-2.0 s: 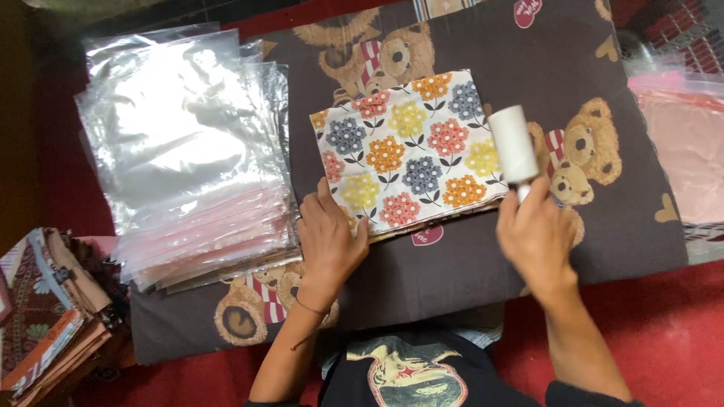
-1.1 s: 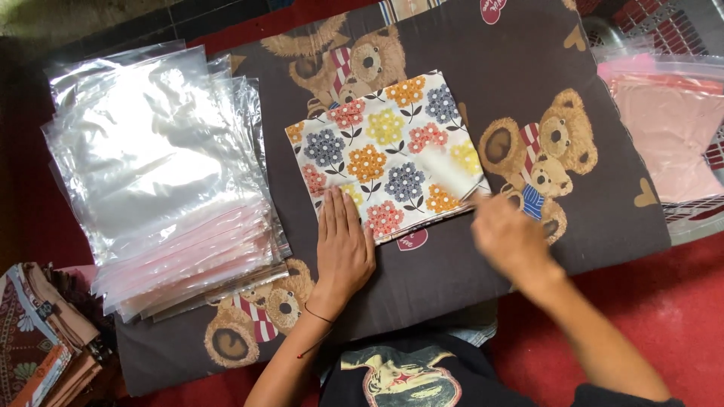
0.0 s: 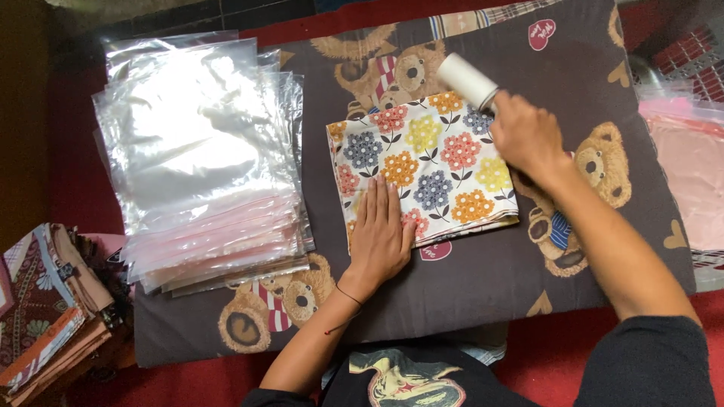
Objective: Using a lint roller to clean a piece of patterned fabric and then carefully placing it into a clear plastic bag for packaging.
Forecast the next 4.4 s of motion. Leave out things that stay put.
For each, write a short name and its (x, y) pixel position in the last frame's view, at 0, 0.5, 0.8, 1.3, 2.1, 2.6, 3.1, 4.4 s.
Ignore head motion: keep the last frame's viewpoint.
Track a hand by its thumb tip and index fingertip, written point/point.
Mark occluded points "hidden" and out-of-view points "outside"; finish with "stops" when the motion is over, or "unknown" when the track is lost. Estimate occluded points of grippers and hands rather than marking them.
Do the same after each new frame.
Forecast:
white lint roller: (478, 92) (414, 92) (376, 123) (382, 188) (408, 200) (442, 241) (523, 187) (554, 113)
left hand: (417, 223)/(394, 185) (403, 233)/(382, 197) (404, 235)/(382, 198) (371, 130)/(366, 137) (350, 230)/(357, 179) (371, 219)/(372, 176) (397, 222)/(382, 187) (430, 208)/(428, 181)
right hand: (497, 121)/(496, 107) (432, 114)/(435, 105) (407, 134)/(402, 132) (412, 195)/(404, 186) (436, 213)/(437, 208) (469, 274)/(470, 261) (528, 228)/(541, 219) (512, 159)/(527, 154)

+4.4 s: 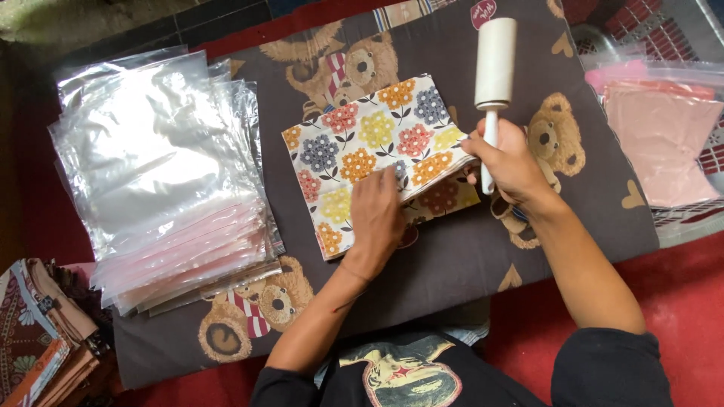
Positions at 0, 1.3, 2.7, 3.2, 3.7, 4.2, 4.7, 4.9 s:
white lint roller: (493, 90) outside (359, 209) (365, 295) (384, 298) (502, 224) (453, 217) (489, 183)
floral patterned fabric: (379, 158) outside (370, 149) stops
left hand: (396, 198)/(390, 172) (181, 22)/outside (317, 215)/(319, 187) (314, 202)/(328, 191) (333, 226)/(330, 199) (347, 258)/(339, 217) (358, 255)/(337, 217) (358, 255)/(337, 217)
right hand: (461, 141)/(475, 133) outside (384, 216)/(381, 207) (397, 295)/(391, 285) (414, 314)/(409, 302) (511, 264)/(516, 252) (477, 250)/(478, 253) (502, 222)/(507, 209)

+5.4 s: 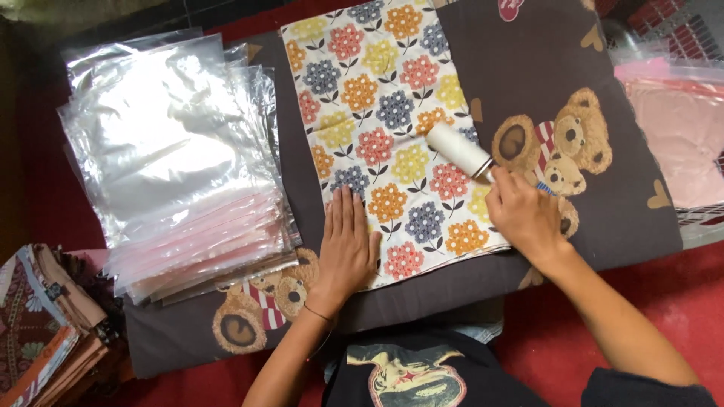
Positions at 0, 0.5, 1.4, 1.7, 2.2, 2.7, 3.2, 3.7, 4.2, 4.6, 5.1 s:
white lint roller: (471, 158) (439, 164) (452, 74) (419, 91) (354, 157) (357, 138) (376, 42) (460, 56) (467, 244) (481, 247) (487, 130)
floral patterned fabric: (393, 138) (393, 138) (393, 138) (393, 138) (393, 138) (393, 138) (393, 138) (393, 138) (393, 138) (394, 140) (390, 117)
left hand: (380, 233)/(359, 197) (378, 232)/(358, 196) (377, 230)/(357, 194) (377, 231)/(356, 196) (373, 240)/(379, 225) (376, 240)/(379, 225) (367, 182)/(350, 144) (371, 184)/(353, 149) (380, 294)/(384, 254) (365, 259)/(373, 254) (347, 213)/(347, 204)
right hand: (492, 188)/(492, 176) (469, 190)/(468, 184) (472, 102)/(477, 97) (446, 117)/(450, 116) (385, 160)/(390, 160) (392, 147)/(398, 144) (400, 54)/(406, 54) (478, 84)/(486, 78) (503, 260)/(490, 237) (493, 236)/(500, 233) (478, 175)/(490, 154)

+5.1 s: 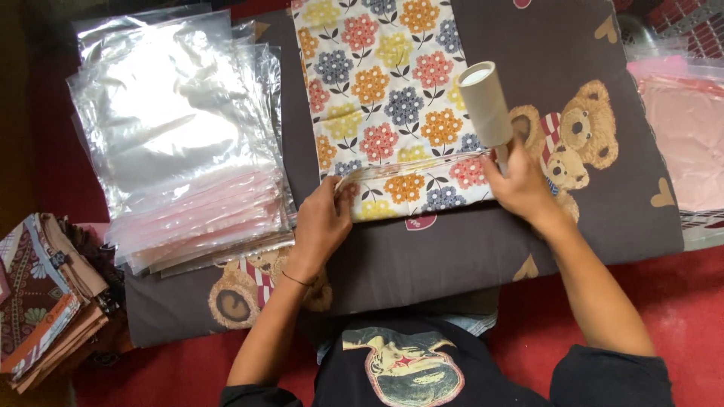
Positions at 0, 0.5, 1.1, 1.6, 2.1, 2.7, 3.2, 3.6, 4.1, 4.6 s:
white lint roller: (491, 119) (465, 180) (484, 187) (417, 193) (392, 213) (474, 178) (442, 216) (452, 219) (473, 242) (484, 82)
floral patterned fabric: (393, 102) (390, 104) (390, 104) (390, 104) (390, 104) (390, 104) (390, 104) (390, 104) (414, 195) (415, 164)
left hand: (345, 196)/(345, 187) (359, 203)/(362, 172) (381, 217)/(377, 178) (341, 207)/(335, 172) (348, 208)/(341, 176) (372, 232)/(367, 180) (357, 211)/(366, 178) (359, 200)/(366, 178) (353, 299)/(360, 308) (351, 147)/(344, 140)
right hand: (479, 164)/(492, 144) (480, 224)/(490, 206) (492, 236)/(500, 224) (433, 243)/(436, 218) (411, 261)/(413, 233) (485, 215)/(500, 188) (477, 207)/(469, 187) (468, 188)/(473, 188) (504, 279)/(506, 273) (480, 135)/(492, 122)

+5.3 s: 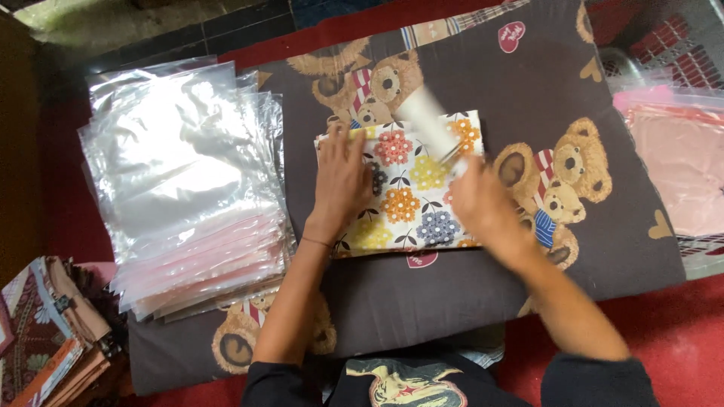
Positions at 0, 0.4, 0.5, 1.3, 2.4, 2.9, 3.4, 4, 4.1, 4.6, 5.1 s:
white lint roller: (438, 138) (489, 129) (477, 135) (519, 205) (380, 272) (367, 166) (373, 142) (501, 129) (504, 134) (483, 201) (499, 123)
left hand: (366, 166)/(364, 131) (376, 175)/(374, 141) (376, 175)/(374, 141) (377, 176)/(374, 141) (353, 146)/(362, 127) (382, 266)/(372, 254) (391, 250)/(373, 241) (371, 175)/(362, 138) (371, 174)/(363, 138) (373, 175)/(364, 140) (356, 155)/(358, 130)
right hand: (451, 187)/(464, 168) (492, 178)/(491, 163) (487, 188)/(486, 166) (515, 254)/(522, 239) (423, 283)/(413, 274) (398, 181)/(393, 178) (396, 168)/(391, 162) (503, 174)/(505, 154) (513, 183)/(513, 164) (489, 249)/(493, 232) (489, 165)/(514, 160)

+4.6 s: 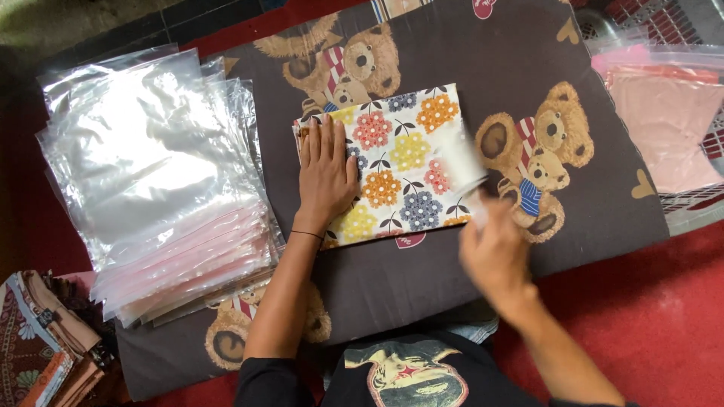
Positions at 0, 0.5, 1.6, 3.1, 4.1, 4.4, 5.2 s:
white lint roller: (466, 174) (477, 93) outside (420, 188) (381, 146) (343, 165) (368, 274)
floral patterned fabric: (386, 166) (386, 166) (406, 32) (388, 176) stops
left hand: (354, 157)/(341, 121) (335, 138)/(334, 111) (275, 74)/(280, 54) (370, 217)/(352, 180) (370, 230)/(364, 218) (366, 231)/(363, 218) (353, 164)/(339, 163)
right hand: (475, 222)/(478, 205) (469, 137)/(494, 130) (504, 12)/outside (445, 208)/(446, 200) (409, 158)/(405, 152) (374, 171)/(371, 165) (403, 276)/(387, 265)

